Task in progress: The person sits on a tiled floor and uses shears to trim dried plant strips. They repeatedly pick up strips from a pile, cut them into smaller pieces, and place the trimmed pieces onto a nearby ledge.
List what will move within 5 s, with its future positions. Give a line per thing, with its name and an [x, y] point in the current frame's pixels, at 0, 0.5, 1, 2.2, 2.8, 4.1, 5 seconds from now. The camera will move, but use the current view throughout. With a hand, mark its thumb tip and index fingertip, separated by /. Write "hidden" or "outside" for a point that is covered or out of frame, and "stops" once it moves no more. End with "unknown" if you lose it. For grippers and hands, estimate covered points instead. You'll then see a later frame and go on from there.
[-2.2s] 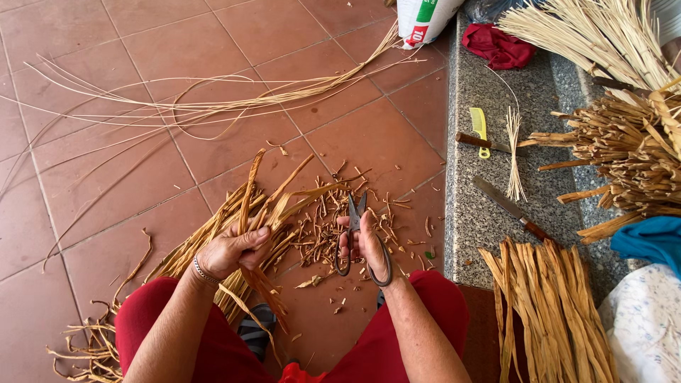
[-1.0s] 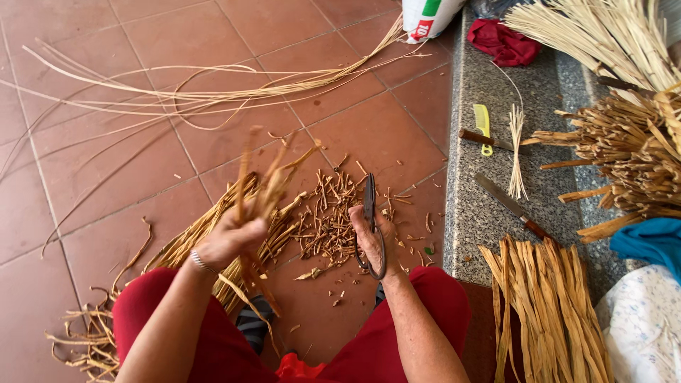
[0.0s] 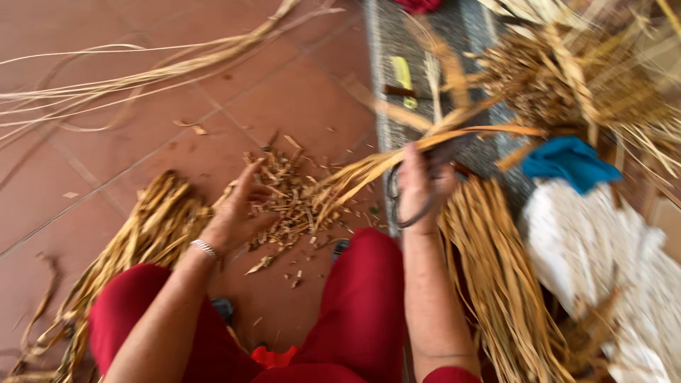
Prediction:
black metal shears: [424, 173] [573, 327] [529, 357] [341, 191] [345, 193] [325, 193] [300, 193]
bunch of dried plant strips: [410, 152] [536, 273] [511, 298] hidden hidden hidden hidden
bunch of dried plant strips: hidden hidden hidden hidden hidden [191, 248] [175, 229]
left hand: [278, 220]/[260, 160] [282, 211]/[276, 172] [281, 195]/[277, 167] [188, 292]/[187, 277] [94, 303]/[109, 298] [213, 243]/[193, 246] [186, 238]/[189, 236]
right hand: [412, 153]/[413, 168] [587, 312]/[591, 311] [555, 347]/[538, 341] [342, 170]/[329, 177] [339, 174]/[327, 178] [316, 182]/[306, 184] [281, 189]/[277, 187]

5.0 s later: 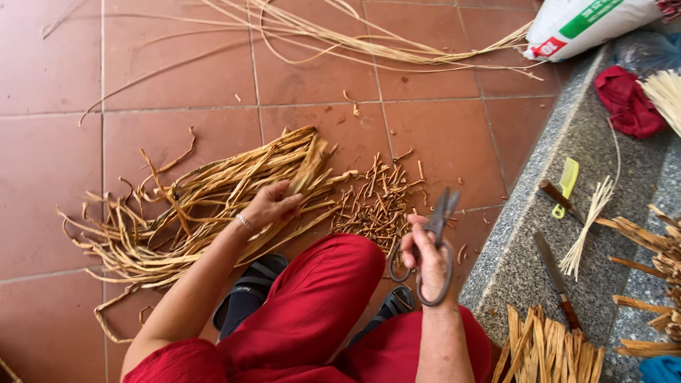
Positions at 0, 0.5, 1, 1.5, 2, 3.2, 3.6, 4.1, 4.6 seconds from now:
black metal shears: [430, 240] [413, 238] [428, 242] [431, 245] [421, 249] [409, 247] [411, 247] [407, 244] [408, 240]
bunch of dried plant strips: [297, 185] [351, 196] [384, 217] [387, 210] [381, 209] [374, 199] [376, 204] [382, 199] [387, 207]
left hand: [300, 198]/[302, 197] [346, 214]/[345, 219] [375, 233]/[380, 230] [389, 235]/[387, 226] [383, 232]/[384, 226] [379, 221]/[373, 216] [381, 227]/[379, 219] [373, 209]/[375, 211] [378, 223]/[374, 220]
right hand: [419, 227]/[410, 219] [418, 230]/[397, 214] [404, 233]/[405, 227] [421, 233]/[416, 219] [430, 241]/[405, 222] [418, 241]/[392, 226] [417, 243]/[397, 232] [411, 246]/[393, 232] [413, 237]/[394, 230]

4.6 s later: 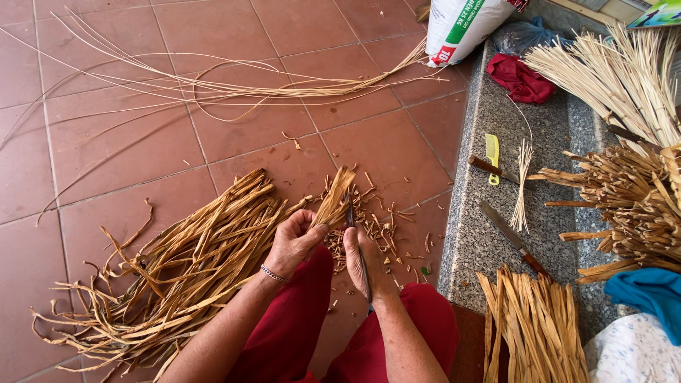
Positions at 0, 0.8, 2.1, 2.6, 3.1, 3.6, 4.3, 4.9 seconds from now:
black metal shears: [353, 234] [378, 231] [373, 230] [372, 232] [371, 234] [361, 233] [376, 229] [411, 235]
bunch of dried plant strips: [328, 211] [325, 214] [337, 227] [343, 227] [312, 208] [332, 224] [312, 245] [323, 229]
left hand: [323, 226]/[320, 226] [325, 230]/[322, 225] [329, 233]/[334, 236] [335, 235]/[340, 234] [310, 216]/[313, 215] [327, 235]/[328, 233] [342, 248]/[344, 228] [275, 216]/[290, 210]
right hand: [352, 227]/[343, 231] [383, 218]/[358, 221] [374, 223]/[357, 233] [390, 212]/[360, 223] [360, 222]/[349, 229] [343, 225]/[343, 228] [353, 225]/[357, 222] [400, 218]/[398, 219]

